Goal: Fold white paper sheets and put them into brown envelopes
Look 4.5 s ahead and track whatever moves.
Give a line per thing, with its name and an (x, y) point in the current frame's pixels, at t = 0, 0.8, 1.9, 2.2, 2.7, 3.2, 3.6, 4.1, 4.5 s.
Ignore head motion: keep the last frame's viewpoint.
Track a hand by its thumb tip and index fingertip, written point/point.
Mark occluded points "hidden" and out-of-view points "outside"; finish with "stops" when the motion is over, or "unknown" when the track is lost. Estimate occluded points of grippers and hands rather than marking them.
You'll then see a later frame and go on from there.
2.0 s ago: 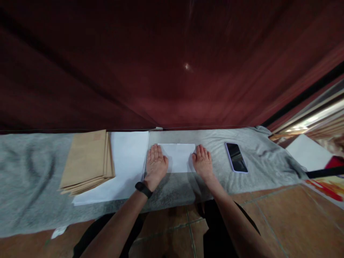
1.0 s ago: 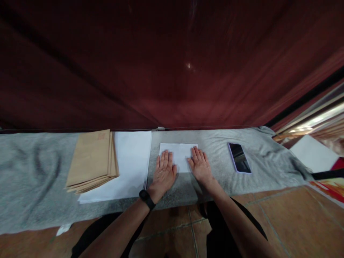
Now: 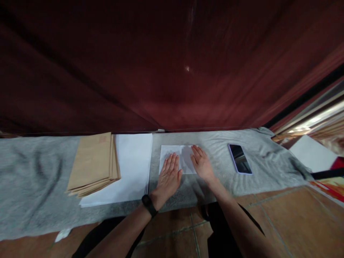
folded white paper sheet: (180, 159) (180, 159) (181, 159) (182, 159) (193, 138) (182, 157) (185, 167) stops
left hand: (179, 170)/(178, 156) (177, 158)/(176, 148) (185, 173)/(182, 158) (186, 176)/(185, 161) (179, 161)/(176, 153) (176, 169)/(177, 160) (180, 180)/(179, 170) (181, 172)/(180, 160) (184, 167)/(176, 154)
right hand: (192, 156)/(191, 148) (184, 157)/(185, 148) (199, 154)/(199, 154) (196, 155)/(198, 158) (199, 155)/(202, 152) (201, 158)/(198, 158) (189, 166)/(184, 158) (182, 174)/(177, 162) (187, 165)/(186, 154)

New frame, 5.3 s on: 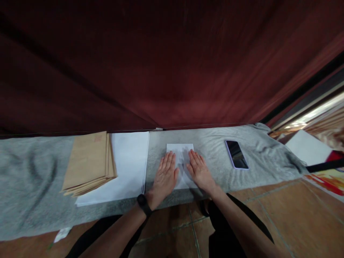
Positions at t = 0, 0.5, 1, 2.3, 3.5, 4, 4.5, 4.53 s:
folded white paper sheet: (182, 166) (181, 165) (181, 165) (180, 159) stops
left hand: (176, 170)/(175, 155) (175, 190)/(178, 174) (171, 186)/(177, 176) (169, 160)/(167, 164) (166, 158)/(166, 161) stops
right hand: (188, 166)/(188, 154) (195, 177)/(190, 165) (202, 189)/(193, 172) (195, 162)/(195, 166) (194, 156)/(196, 160) (195, 156)/(196, 158) (176, 167)/(175, 156) (175, 168)/(175, 157)

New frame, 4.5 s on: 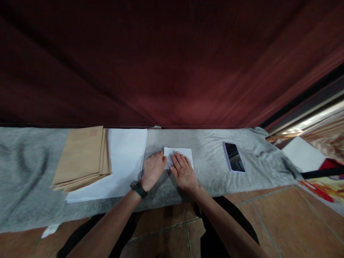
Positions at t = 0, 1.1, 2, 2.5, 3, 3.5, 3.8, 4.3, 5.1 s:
left hand: (163, 157)/(162, 158) (180, 169)/(175, 155) (174, 165)/(177, 153) (172, 164)/(171, 151) (169, 164)/(168, 151) (178, 176)/(179, 162) (175, 177)/(173, 161) (169, 173)/(166, 159) (173, 164)/(171, 152)
right hand: (172, 168)/(172, 157) (184, 164)/(185, 153) (177, 163)/(176, 153) (183, 160)/(184, 150) (190, 161)/(192, 151) (179, 174)/(180, 160) (183, 174)/(185, 160) (188, 171)/(189, 159) (178, 164)/(181, 153)

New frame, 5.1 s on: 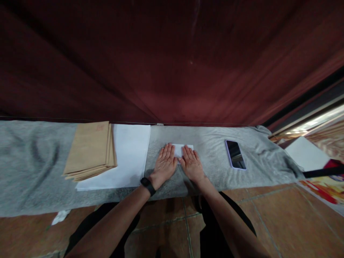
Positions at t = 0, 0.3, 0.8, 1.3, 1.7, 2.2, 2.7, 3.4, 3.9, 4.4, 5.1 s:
folded white paper sheet: (179, 154) (179, 154) (181, 154) (180, 154) (180, 155) (180, 154) (179, 153) (180, 154) (180, 154) (180, 155) (174, 143)
left hand: (175, 159)/(174, 147) (175, 159)/(172, 147) (179, 162)/(172, 147) (177, 161)/(173, 147) (174, 159)/(171, 147) (182, 161)/(182, 148) (177, 158)/(178, 147) (171, 158)/(171, 147) (177, 162)/(177, 150) (180, 166)/(182, 156) (173, 147)/(173, 149)
right hand: (180, 159)/(183, 148) (185, 158)/(189, 147) (195, 158)/(198, 149) (177, 171)/(178, 157) (184, 169)/(187, 156) (186, 158)/(186, 149) (179, 157)/(181, 148) (190, 157)/(192, 148) (195, 156)/(195, 152) (190, 156)/(194, 162) (188, 151)/(186, 152)

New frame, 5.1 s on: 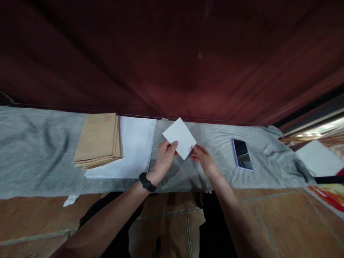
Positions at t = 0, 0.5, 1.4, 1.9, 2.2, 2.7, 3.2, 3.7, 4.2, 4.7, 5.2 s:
folded white paper sheet: (180, 138) (182, 146) (183, 151) stops
left hand: (179, 142)/(179, 144) (172, 147)/(169, 143) (169, 153)/(169, 142) (169, 153)/(170, 144) (169, 153)/(170, 145) (192, 166)/(188, 151) (183, 162)/(177, 148) (180, 159)/(180, 146) (183, 157)/(185, 146) (179, 154)/(178, 143) (179, 154)/(175, 142)
right hand: (194, 147)/(192, 148) (194, 150)/(193, 152) (175, 162)/(177, 149) (182, 161)/(188, 149) (186, 161)/(191, 149) (189, 161)/(190, 149) (193, 160)/(195, 149) (194, 158)/(195, 148) (186, 156)/(186, 146) (190, 155)/(193, 145) (197, 156)/(197, 146)

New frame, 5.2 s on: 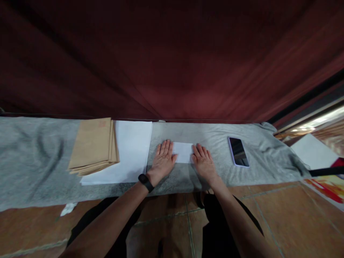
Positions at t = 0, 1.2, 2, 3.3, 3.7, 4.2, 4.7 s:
folded white paper sheet: (181, 152) (180, 152) (179, 152) (178, 153) (179, 154) (181, 138) (178, 140)
left hand: (175, 155)/(171, 144) (174, 155)/(171, 143) (187, 175)/(187, 160) (180, 176)/(179, 160) (181, 177)/(179, 161) (159, 142)/(158, 135) (173, 154)/(179, 155)
right hand: (194, 156)/(194, 147) (191, 172)/(191, 158) (191, 174)/(189, 161) (184, 150)/(182, 142) (186, 148)/(184, 144) (192, 139)/(191, 139) (184, 143)/(183, 142)

